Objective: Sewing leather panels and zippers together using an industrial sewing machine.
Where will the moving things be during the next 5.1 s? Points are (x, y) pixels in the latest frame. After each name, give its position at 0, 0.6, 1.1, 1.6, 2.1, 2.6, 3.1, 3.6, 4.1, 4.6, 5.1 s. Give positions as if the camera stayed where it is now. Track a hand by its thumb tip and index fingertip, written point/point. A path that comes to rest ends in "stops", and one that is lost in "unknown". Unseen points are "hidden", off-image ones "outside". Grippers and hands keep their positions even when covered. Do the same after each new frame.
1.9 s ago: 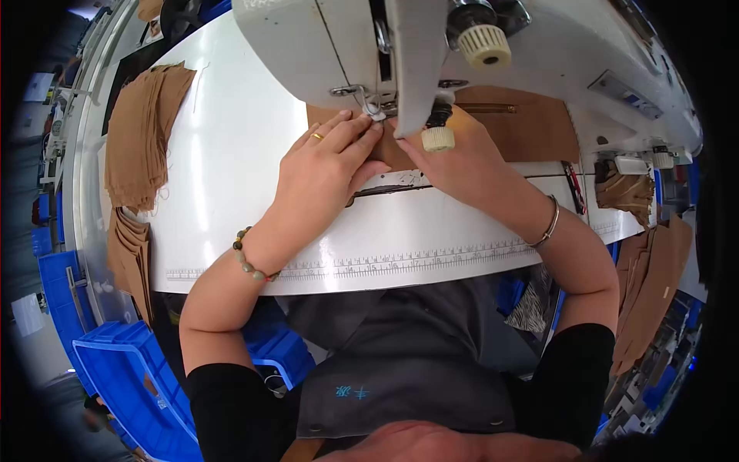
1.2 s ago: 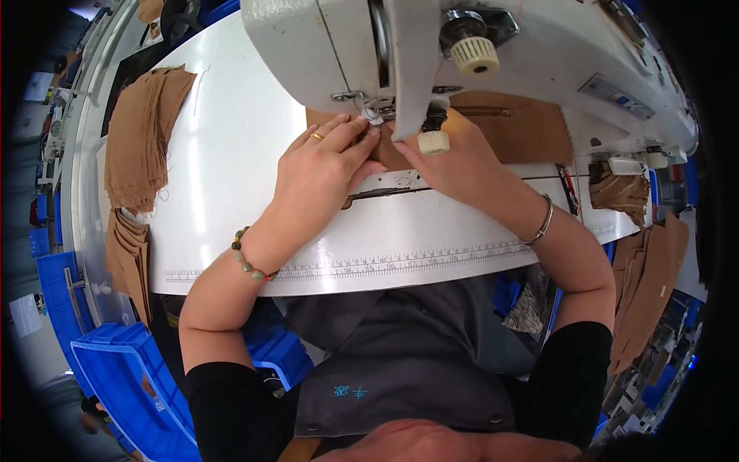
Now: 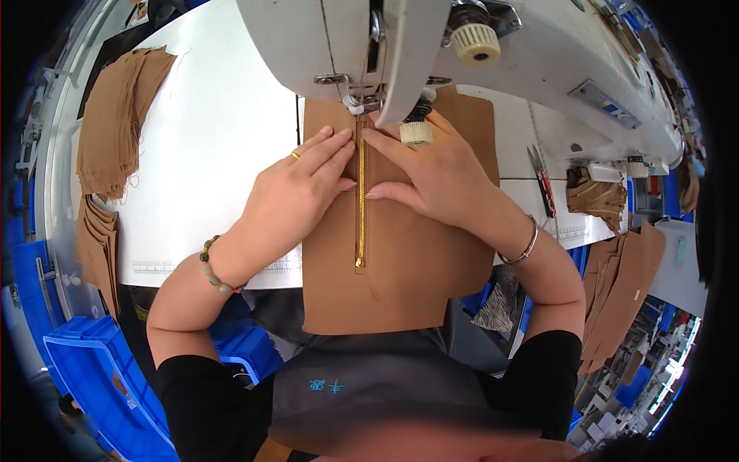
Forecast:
brown panel with gold zipper: (398, 214) (401, 214) (399, 206) (403, 191) (403, 191) (405, 193) (401, 191) (400, 192) (400, 190) (417, 180) (415, 185)
left hand: (346, 187)/(346, 143) (357, 196)/(349, 138) (358, 198)/(352, 133) (362, 198)/(355, 136) (305, 184)/(293, 131) (318, 282)/(336, 263) (345, 271)/(356, 256) (346, 278)/(359, 266) (347, 279)/(359, 259) (365, 275)/(363, 264) (368, 267)/(363, 272)
right hand: (369, 196)/(374, 138) (375, 197)/(369, 130) (375, 179)/(388, 134) unknown

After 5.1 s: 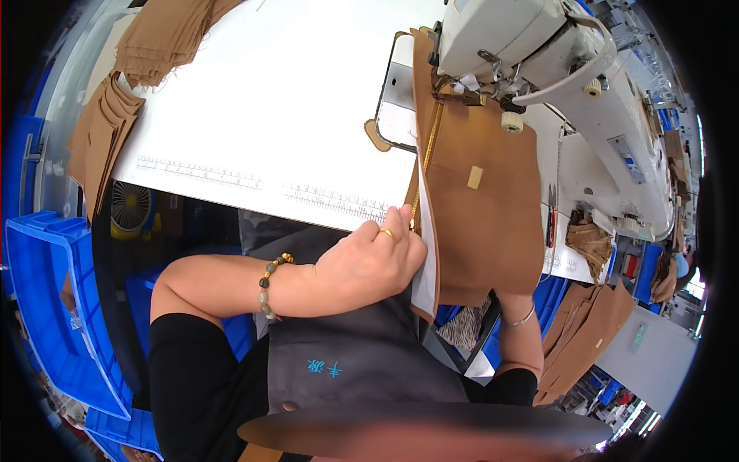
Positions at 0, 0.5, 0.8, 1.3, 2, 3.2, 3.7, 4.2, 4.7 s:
brown panel with gold zipper: (461, 173) (458, 171) (452, 173) (446, 171) (437, 174) (445, 159) (456, 137) (449, 126) (452, 117)
left hand: (398, 231)/(393, 234) (389, 244)/(391, 235) (375, 249)/(393, 231) (331, 204)/(354, 200) (386, 210)/(414, 144) (402, 180)/(421, 115) (396, 212)/(420, 141) (407, 170)/(426, 102) (401, 182)/(410, 123)
right hand: (479, 226)/(490, 194) (502, 173)/(507, 149) (483, 216)/(487, 192) (389, 266)/(394, 225) (414, 206)/(431, 139) (427, 179)/(437, 126) (416, 224)/(426, 167) (422, 180)/(433, 129) (422, 182)/(434, 142)

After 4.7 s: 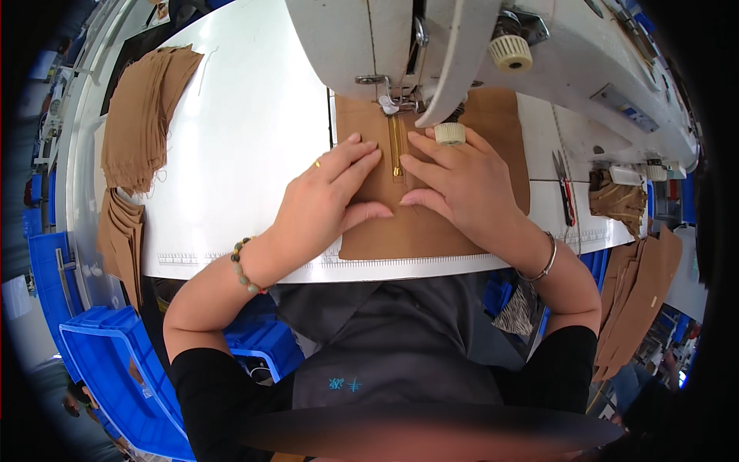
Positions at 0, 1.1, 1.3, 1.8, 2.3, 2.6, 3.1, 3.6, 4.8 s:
brown panel with gold zipper: (416, 125) (410, 141) (414, 141) (419, 140) (421, 127) (426, 115) (428, 115) (415, 147) (405, 124)
left hand: (385, 214)/(373, 151) (389, 180)/(382, 125) (389, 179)/(380, 123) (385, 178)/(378, 126) (372, 146)/(371, 132) (366, 185)/(331, 191) (371, 149)/(376, 140) (374, 165)/(373, 156) (387, 173)/(380, 126)
right hand: (408, 205)/(406, 159) (409, 167)/(411, 130) (410, 166)/(404, 122) (415, 160)/(406, 128) (400, 205)/(388, 172) (430, 142)/(426, 128) (425, 130)/(436, 137) (417, 147)/(406, 135) (406, 162)/(407, 142)

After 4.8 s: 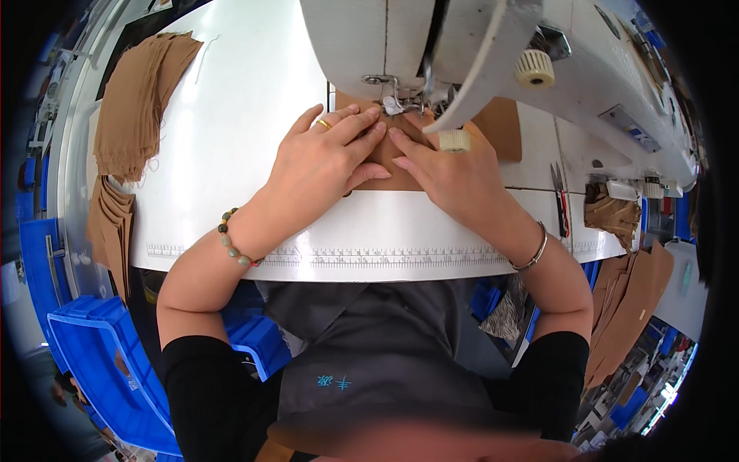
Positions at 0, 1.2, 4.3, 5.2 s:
brown panel with gold zipper: (404, 125) (413, 132) (457, 155) (428, 158)
left hand: (383, 174)/(379, 126) (383, 167)/(378, 123) (378, 203)/(367, 140) (390, 198)/(382, 129)
right hand: (403, 164)/(405, 143) (434, 133)/(440, 118) (676, 183)/(675, 172) (423, 174)/(431, 153)

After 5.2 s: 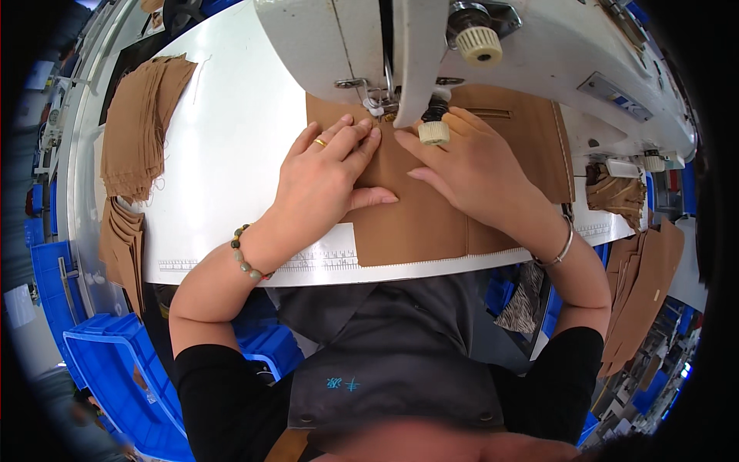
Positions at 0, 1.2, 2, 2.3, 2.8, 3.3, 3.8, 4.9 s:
brown panel with gold zipper: (421, 156) (455, 141) (446, 149) (459, 135) (455, 131) (453, 130) (446, 200) (426, 247)
red and black thread snips: (568, 214) (568, 214) (568, 214) (568, 214) (568, 214) (568, 214) (579, 206) (398, 182)
left hand: (388, 198)/(374, 131) (387, 188)/(371, 125) (390, 188)/(373, 126) (375, 171)/(376, 121) (370, 176)/(381, 127) (385, 193)/(383, 137) (380, 283)/(387, 218) (391, 297)/(388, 264)
right hand: (418, 172)/(424, 151) (437, 110)/(442, 107) (450, 135)/(461, 126) (358, 249)/(358, 166) (272, 197)/(308, 107) (429, 212)/(435, 184) (579, 227)/(583, 199) (417, 186)/(390, 164)

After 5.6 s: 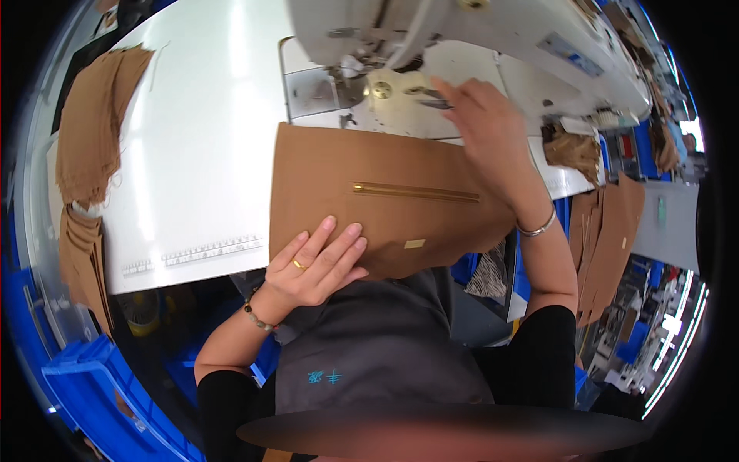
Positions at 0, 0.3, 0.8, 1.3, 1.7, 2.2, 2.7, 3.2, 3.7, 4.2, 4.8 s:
brown panel with gold zipper: (410, 214) (401, 214) (403, 213) (409, 213) (409, 214) (441, 228) (606, 227) (598, 228) (596, 231) (606, 231) (617, 240)
red and black thread snips: (432, 97) (532, 139) (542, 164) stops
left hand: (361, 268)/(359, 238) (349, 263)/(347, 236) (339, 255)/(339, 232) (476, 461)/(497, 461) outside/(506, 448) outside outside (581, 451)/(580, 444) outside (408, 458)/(512, 459) (242, 277)/(345, 303)
right hand: (451, 120)/(435, 93) (530, 149)/(532, 124) (484, 145)/(484, 139) (467, 142)/(472, 131) (461, 147)/(471, 133) (533, 231)/(552, 227) (617, 241)/(631, 241) (623, 225)/(633, 220) (635, 228)/(638, 232) (630, 227)/(633, 229) (571, 139)/(565, 120)

